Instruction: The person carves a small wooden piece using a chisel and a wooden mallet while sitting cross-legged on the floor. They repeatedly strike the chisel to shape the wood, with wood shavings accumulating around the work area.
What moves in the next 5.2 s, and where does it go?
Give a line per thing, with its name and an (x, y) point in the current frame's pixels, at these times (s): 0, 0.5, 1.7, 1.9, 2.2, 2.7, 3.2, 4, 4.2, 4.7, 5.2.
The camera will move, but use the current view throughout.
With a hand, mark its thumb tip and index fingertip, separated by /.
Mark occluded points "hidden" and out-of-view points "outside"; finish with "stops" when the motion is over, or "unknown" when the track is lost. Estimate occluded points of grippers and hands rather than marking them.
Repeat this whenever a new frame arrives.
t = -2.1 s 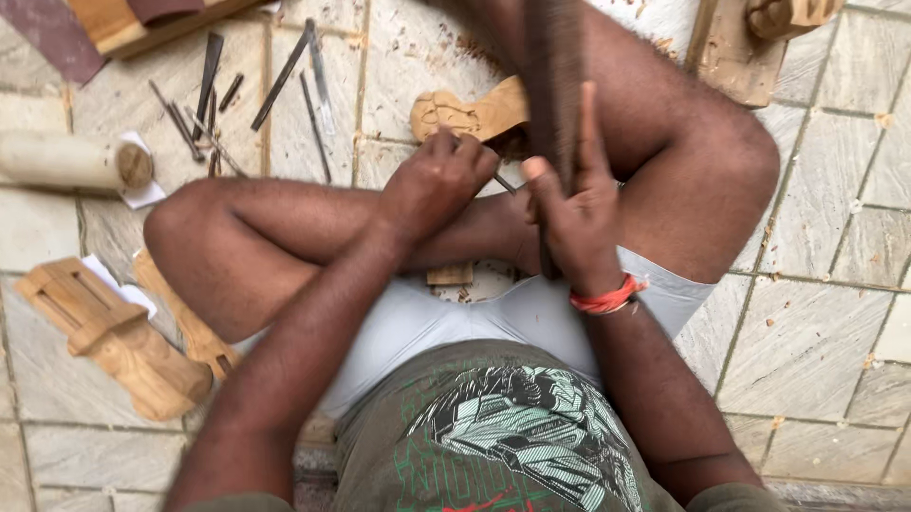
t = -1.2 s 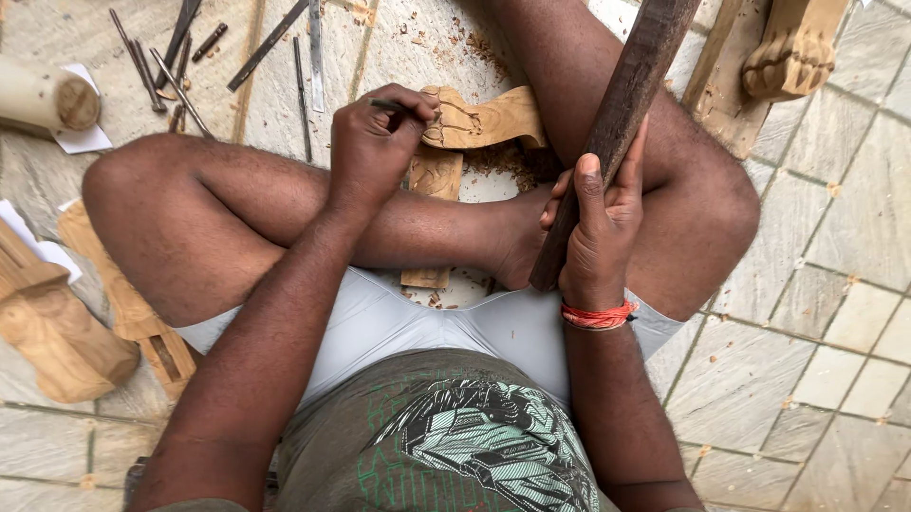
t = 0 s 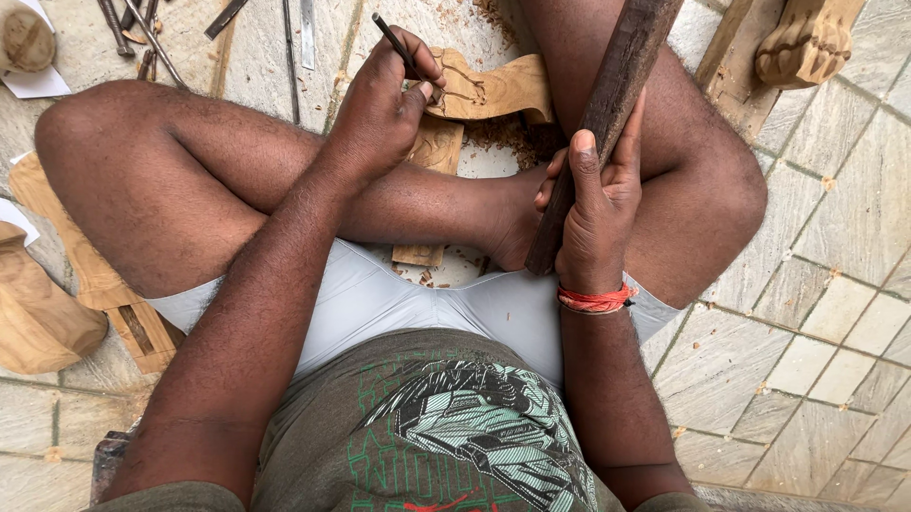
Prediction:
dark wooden mallet stick: (606, 114) (603, 115) (598, 122) (599, 125) (599, 128) (621, 101) (636, 95) (606, 84) (612, 76) (607, 64) (588, 63)
dark metal chisel: (404, 54) (415, 58) (435, 84) (437, 86) (437, 87) (313, 7) outside (213, 68) stops
thin metal chisel: (290, 60) (290, 60) (290, 60) (290, 60) (290, 60) (290, 60) (290, 60) (402, 46) (399, 48) (406, 61) (398, 65)
left hand: (427, 84)/(430, 66) (437, 86)/(435, 74) (434, 96)/(442, 92) (435, 97)/(444, 92) (436, 96)/(444, 91) (301, 33)/(305, 11) (310, 50)/(271, 45) (417, 58)/(400, 37) (418, 53)/(396, 23) (422, 57)/(397, 26) (397, 57)/(382, 47)
right hand: (581, 136)/(640, 90) (580, 135)/(637, 91) (576, 139)/(638, 92) (575, 142)/(640, 94) (575, 144)/(641, 96) (589, 139)/(651, 91) (599, 140)/(661, 91) (542, 155)/(632, 75) (549, 165)/(621, 76) (552, 141)/(648, 33) (540, 144)/(635, 16)

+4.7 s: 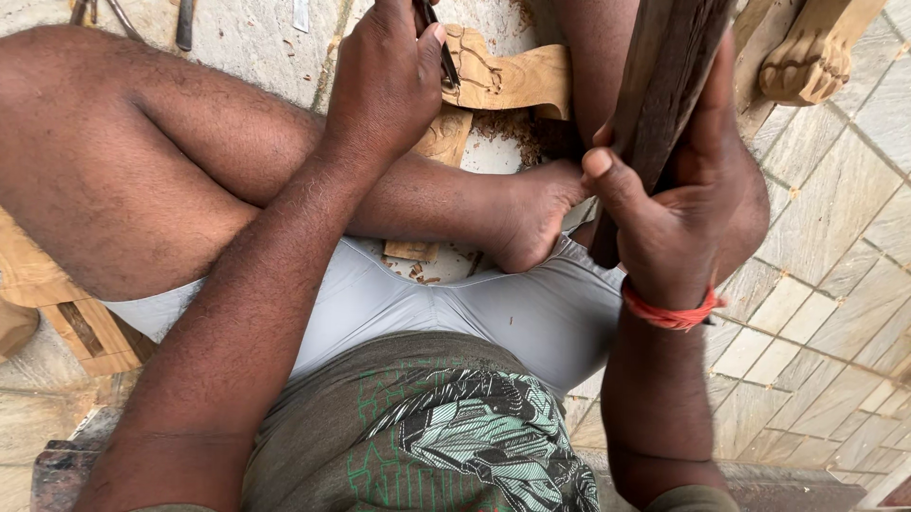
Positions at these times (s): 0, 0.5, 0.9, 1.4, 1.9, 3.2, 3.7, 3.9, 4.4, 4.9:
dark wooden mallet stick: (666, 85) (650, 83) (677, 74) (669, 132) (674, 146) (626, 128) (704, 134) (654, 118) (629, 97) (689, 102)
thin metal chisel: (437, 40) (423, 41) (420, 47) (541, 70) (532, 80) (535, 80) (544, 68) (537, 56) (537, 48) (529, 42)
left hand: (442, 31)/outside (412, 25)/(396, 11) (419, 38)/(407, 15) (511, 67)/(532, 71) (510, 84)/(520, 98) (511, 85)/(522, 98) (511, 81)/(518, 93) (510, 74)/(517, 82) (506, 64)/(521, 64) (501, 65)/(515, 61)
right hand: (589, 158)/(717, 61) (578, 160)/(717, 43) (598, 156)/(737, 30) (603, 204)/(649, 144) (607, 202)/(650, 158) (578, 192)/(661, 127) (613, 179)/(717, 124) (622, 182)/(720, 119) (596, 173)/(698, 87) (608, 154)/(737, 66)

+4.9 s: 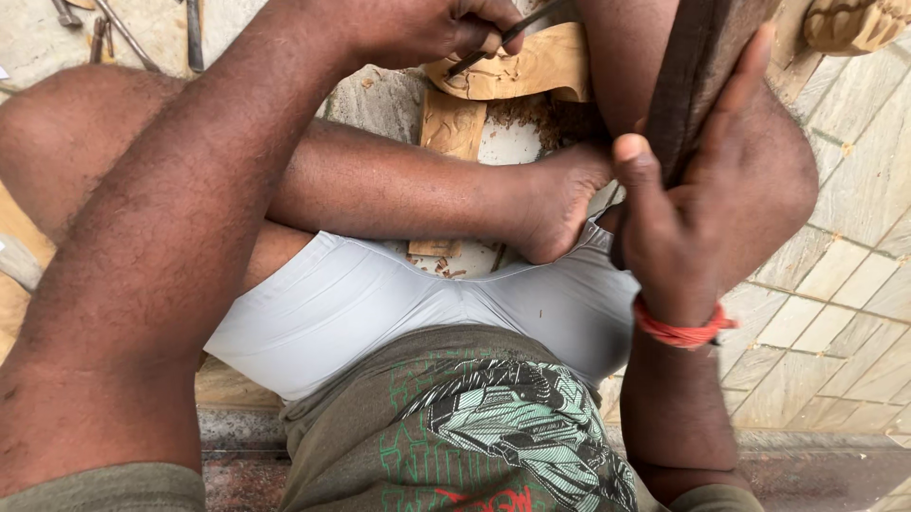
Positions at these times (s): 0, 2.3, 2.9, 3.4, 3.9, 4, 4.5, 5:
dark wooden mallet stick: (695, 78) hidden hidden hidden (658, 46) (692, 51) (651, 91) (706, 125)
thin metal chisel: (505, 36) (457, 26) (467, 30) (472, 38) (485, 41) (478, 41) (523, 34) (569, 44)
left hand: (496, 51)/(513, 45) (457, 23)/outside (461, 24)/(448, 3) (471, 24)/(459, 8) (486, 34)/(479, 15) (485, 37)/(478, 21) (665, 183)/(674, 215) (631, 223)/(647, 222)
right hand: (611, 141)/(746, 36) (599, 57)/(597, 15) unknown

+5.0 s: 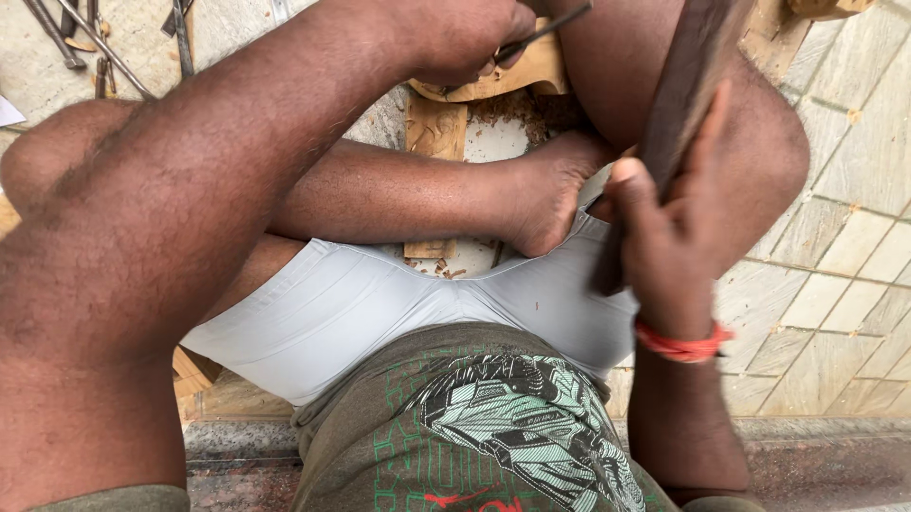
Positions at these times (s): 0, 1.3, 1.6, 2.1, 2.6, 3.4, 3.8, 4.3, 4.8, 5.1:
dark wooden mallet stick: (680, 100) (750, 129) (741, 115) (726, 119) (622, 32) outside outside outside (614, 33) (612, 54)
thin metal chisel: (538, 33) (408, 17) (403, 10) (386, 17) (392, 23) (436, 34) (445, 35) (467, 9) (470, 19) (499, 8)
left hand: (619, 207)/(635, 205) (415, 18)/outside (410, 14)/outside (392, 22)/outside (403, 30)/(382, 5) (435, 34)/(415, 5) (447, 27)/(427, 13) (445, 25)/(447, 17) (456, 17)/(464, 16) (466, 44)/(468, 26)
right hand: (615, 176)/(706, 86) (674, 198)/(757, 133) (659, 198)/(750, 123) (651, 196)/(746, 119) (561, 159)/(690, 29) (560, 17)/outside (592, 3)/outside (635, 35)/outside (608, 117)/outside (601, 141)/(664, 38)

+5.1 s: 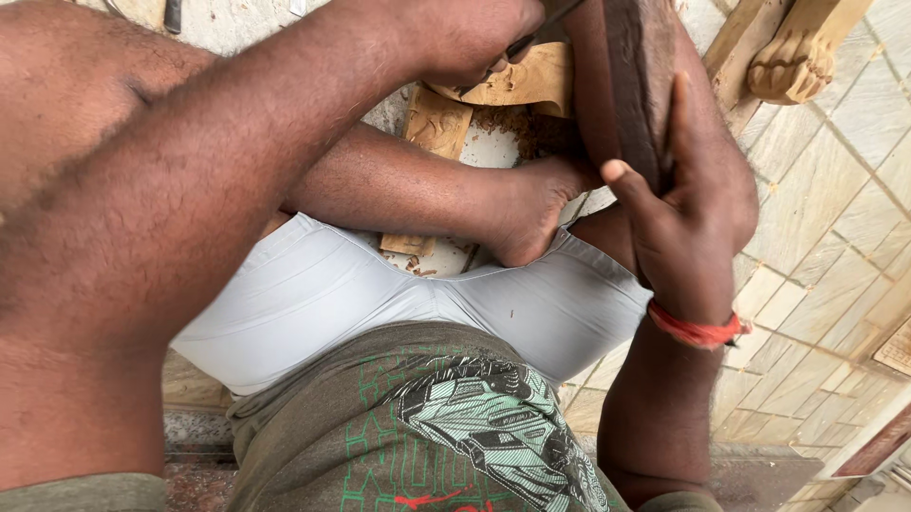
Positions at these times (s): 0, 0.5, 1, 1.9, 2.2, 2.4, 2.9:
dark wooden mallet stick: (641, 92) (757, 157) (798, 285) (724, 285) (722, 280) (712, 270) (727, 270)
small carved wooden paw leg: (512, 82) (512, 82) (580, 29) outside outside (409, 49) (422, 64)
thin metal chisel: (538, 28) (533, 40) (530, 49) (485, 40) (482, 23) (436, 29) outside
right hand: (613, 169)/(690, 87) (698, 241)/(745, 178) (729, 318)/(776, 277) (677, 309)/(729, 286) (679, 305)/(730, 281) (672, 299)/(725, 272) (678, 297)/(735, 273)

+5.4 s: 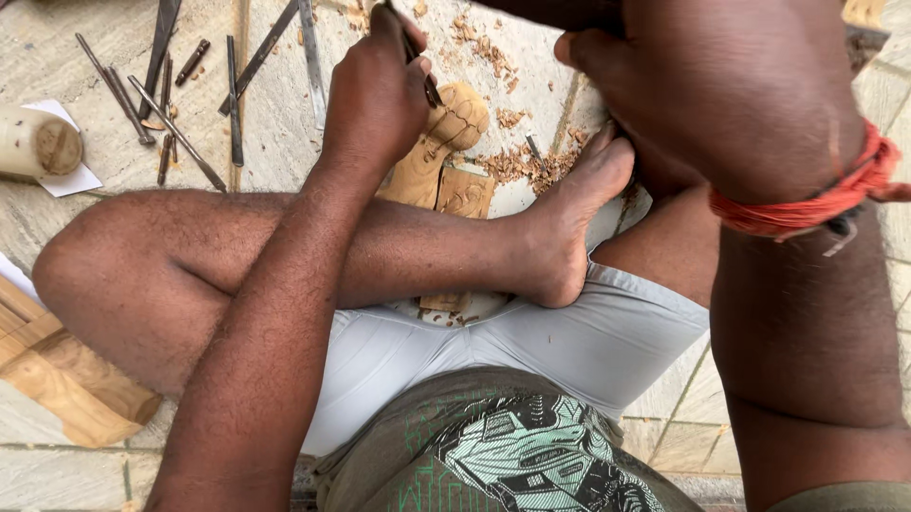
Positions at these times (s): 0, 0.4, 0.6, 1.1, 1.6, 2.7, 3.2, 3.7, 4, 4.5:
dark wooden mallet stick: (569, 11) (617, 47) (641, 64) (572, 24) (619, 64) (619, 64) outside outside outside outside
small carved wooden paw leg: (436, 142) (436, 142) (436, 142) (441, 130) (463, 150) (463, 157) (468, 143) stops
thin metal chisel: (414, 54) (399, 54) (394, 37) (451, 123) (420, 117) (451, 129) (407, 72) (369, 54) (414, 67) (414, 67)
flat wooden support block: (461, 212) (461, 212) (461, 212) (461, 212) (482, 218) (522, 203) stops
left hand: (425, 57)/(409, 34) (408, 55)/(399, 37) (414, 59)/(407, 44) (452, 177)/(412, 130) (421, 134)/(407, 127) (474, 169)/(426, 143) (414, 79)/(410, 108) (383, 47)/(373, 23) (342, 59)/(340, 45) (261, 85)/(247, 94)

